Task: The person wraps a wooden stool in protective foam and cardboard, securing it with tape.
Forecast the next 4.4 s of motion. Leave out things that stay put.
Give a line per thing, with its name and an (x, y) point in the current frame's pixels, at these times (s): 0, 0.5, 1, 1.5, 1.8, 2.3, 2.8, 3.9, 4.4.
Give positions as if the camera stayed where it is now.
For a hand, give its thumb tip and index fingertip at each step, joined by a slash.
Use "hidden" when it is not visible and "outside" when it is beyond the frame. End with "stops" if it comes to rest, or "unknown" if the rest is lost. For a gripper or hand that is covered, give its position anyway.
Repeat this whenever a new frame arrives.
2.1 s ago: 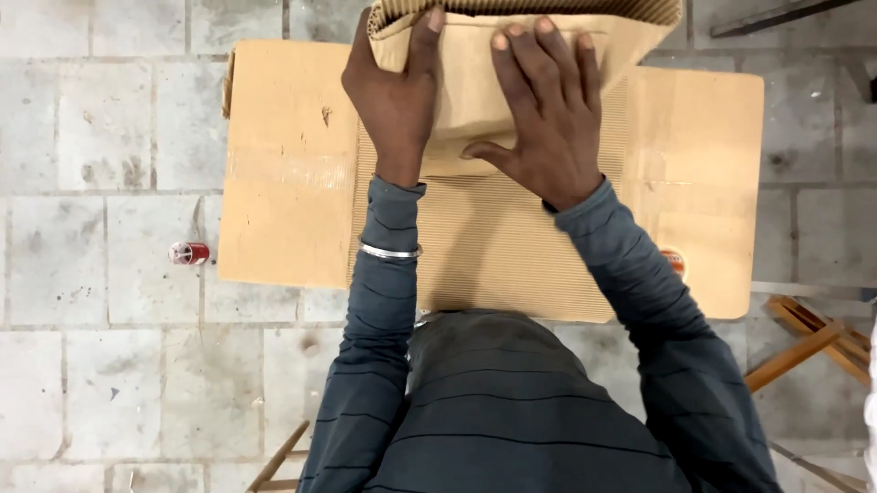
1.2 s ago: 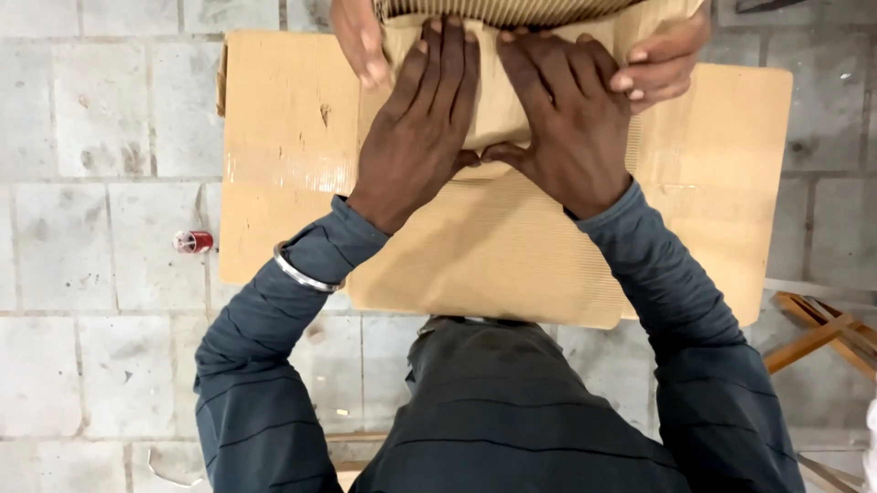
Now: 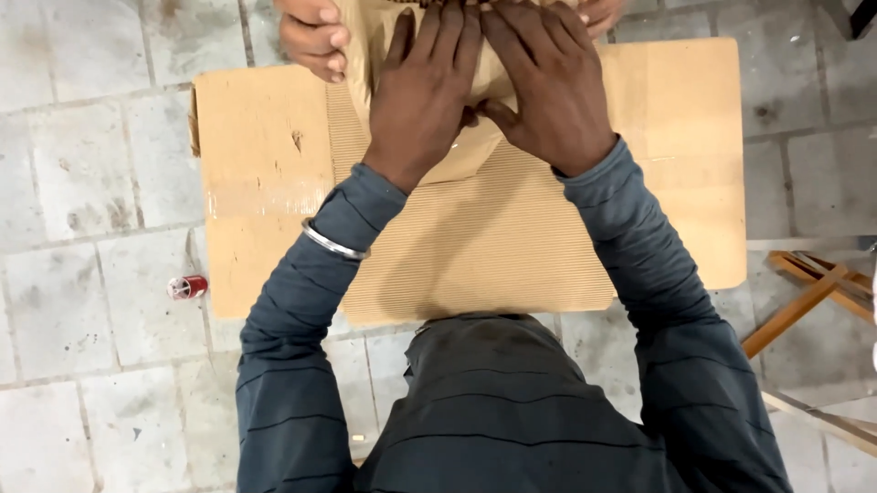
cardboard-wrapped package: (466, 85) (470, 86) (462, 91) (447, 84) (459, 88) (451, 90) (452, 85) (461, 83) (454, 78)
left hand: (473, 110)/(471, 6) (482, 118)/(470, 17) (488, 120)/(473, 40) (433, 61)/(336, 29) (449, 84)/(408, 27) (387, 23)/outside (396, 5)/(389, 3) (391, 9)/(387, 16) outside/(378, 12)
right hand: (486, 109)/(491, 25) (529, 20)/outside (504, 49)/(504, 23) (514, 42)/(508, 9) (507, 68)/(505, 33) (504, 47)/(504, 23) (514, 46)/(515, 23) (525, 3)/outside outside

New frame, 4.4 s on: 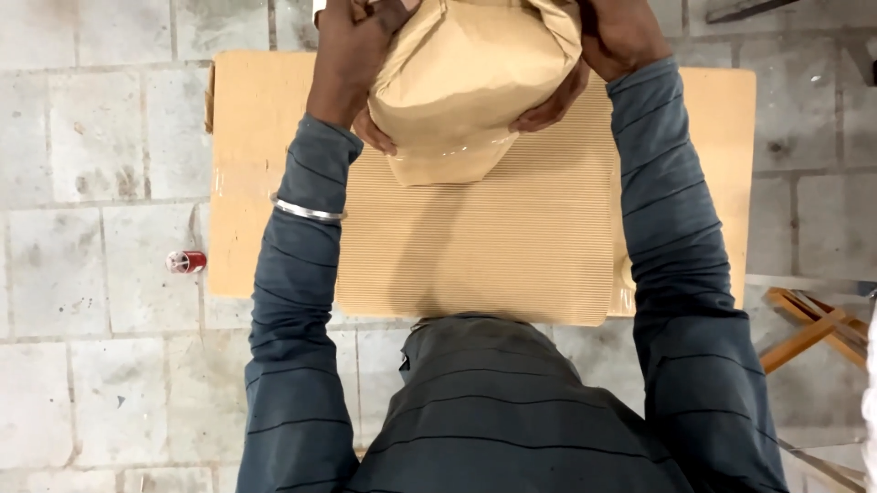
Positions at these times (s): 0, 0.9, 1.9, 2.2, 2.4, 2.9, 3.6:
cardboard-wrapped package: (469, 82) (478, 93) (474, 118) (458, 131) (468, 126) (479, 140) (570, 147)
left hand: (405, 2)/(398, 13) (425, 36)/(440, 10) (483, 138)/(482, 80) (515, 119)/(478, 37) (541, 111)/(479, 23) (551, 95)/(511, 30) (487, 124)/(511, 97)
right hand: outside (519, 134)/(526, 38) (493, 154)/(503, 53) unknown

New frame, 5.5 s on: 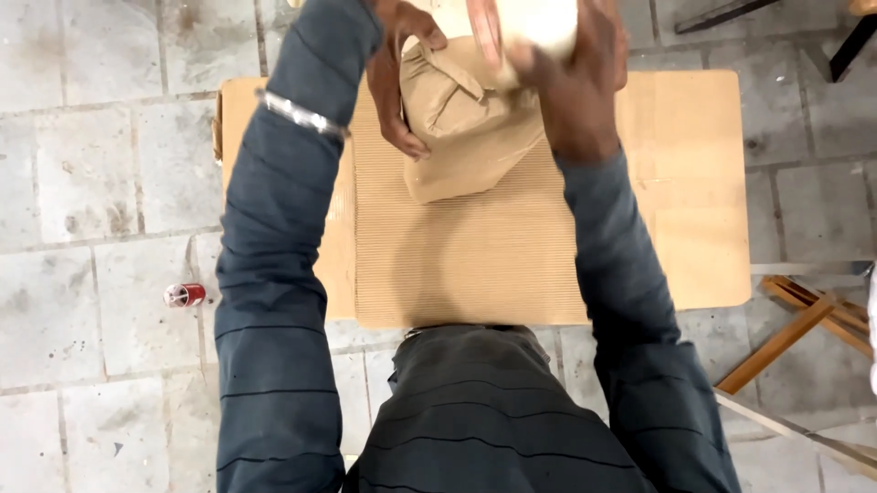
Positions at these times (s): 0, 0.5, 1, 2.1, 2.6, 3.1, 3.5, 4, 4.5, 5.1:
roll of clear packing tape: (534, 30) (510, 168) (465, 190) (453, 145) (484, 121) (512, 122) (507, 128) (479, 170) (493, 144) (502, 139)
right hand: (526, 52)/(543, 15) (531, 214)/(507, 192) (500, 247)/(491, 178) (488, 195)/(483, 137) (496, 150)/(515, 103) (520, 134)/(514, 134) (518, 102)/(508, 104) (479, 146)/(476, 146) (481, 106)/(477, 107) (489, 96)/(485, 105)

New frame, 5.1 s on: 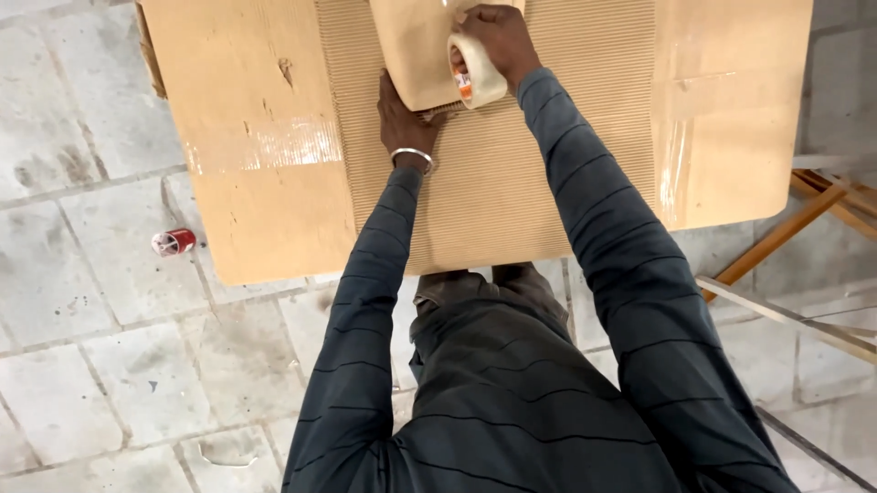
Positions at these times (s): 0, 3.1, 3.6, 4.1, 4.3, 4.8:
cardboard-wrapped package: (432, 44) (447, 27) outside stops
roll of clear packing tape: (476, 71) hidden (482, 53) (466, 111) (452, 106) (450, 106)
left hand: (445, 119)/(382, 73) (449, 16)/(429, 7) unknown

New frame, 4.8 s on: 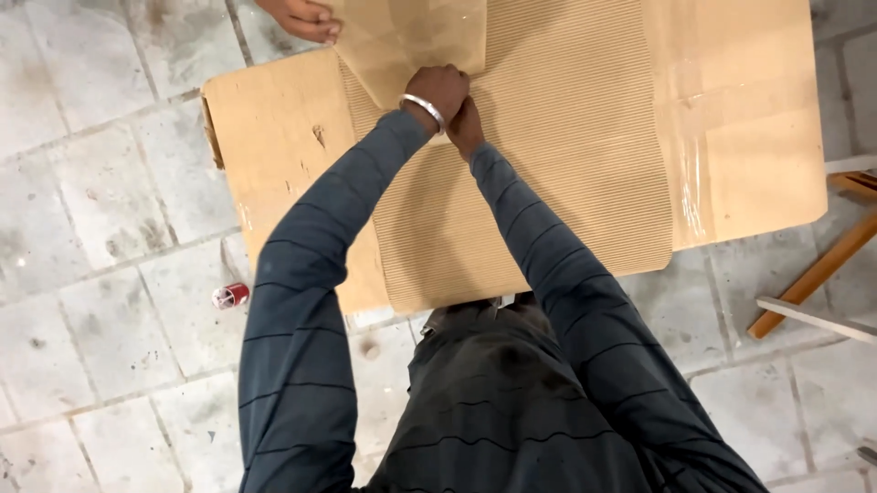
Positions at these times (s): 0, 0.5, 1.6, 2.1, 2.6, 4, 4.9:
roll of clear packing tape: (440, 141) (442, 140) (599, 148) (692, 152) stops
corrugated cardboard sheet: (510, 123) (510, 123) (510, 123) (427, 44) (448, 105) (475, 152) (441, 151)
left hand: (450, 97)/(452, 83) (450, 91)/(444, 92) (429, 132)/(418, 117) (375, 217)/(341, 215) (384, 223)/(350, 221) (380, 230)/(365, 218) (408, 235)/(379, 225)
right hand: (454, 96)/(446, 88) (453, 106)/(447, 103) (595, 150)/(608, 131) (627, 140)/(655, 112) (593, 171)/(631, 148) (620, 146)/(652, 129) (413, 179)/(403, 143)

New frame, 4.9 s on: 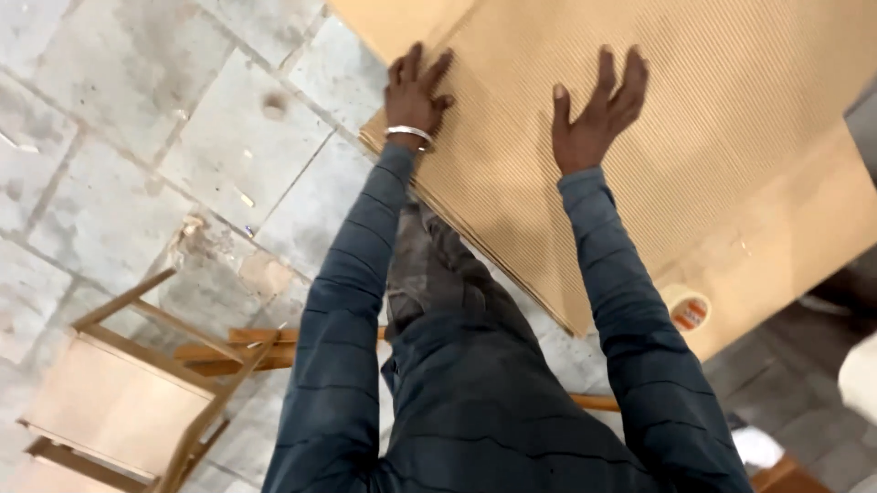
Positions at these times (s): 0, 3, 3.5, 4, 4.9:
white foam sheet: hidden (483, 111) (461, 113) (401, 138) (395, 49)
left hand: (454, 98)/(445, 51) (446, 199)/(449, 204) (432, 186)/(437, 188) (349, 206)/(344, 189) (479, 103)/(471, 103)

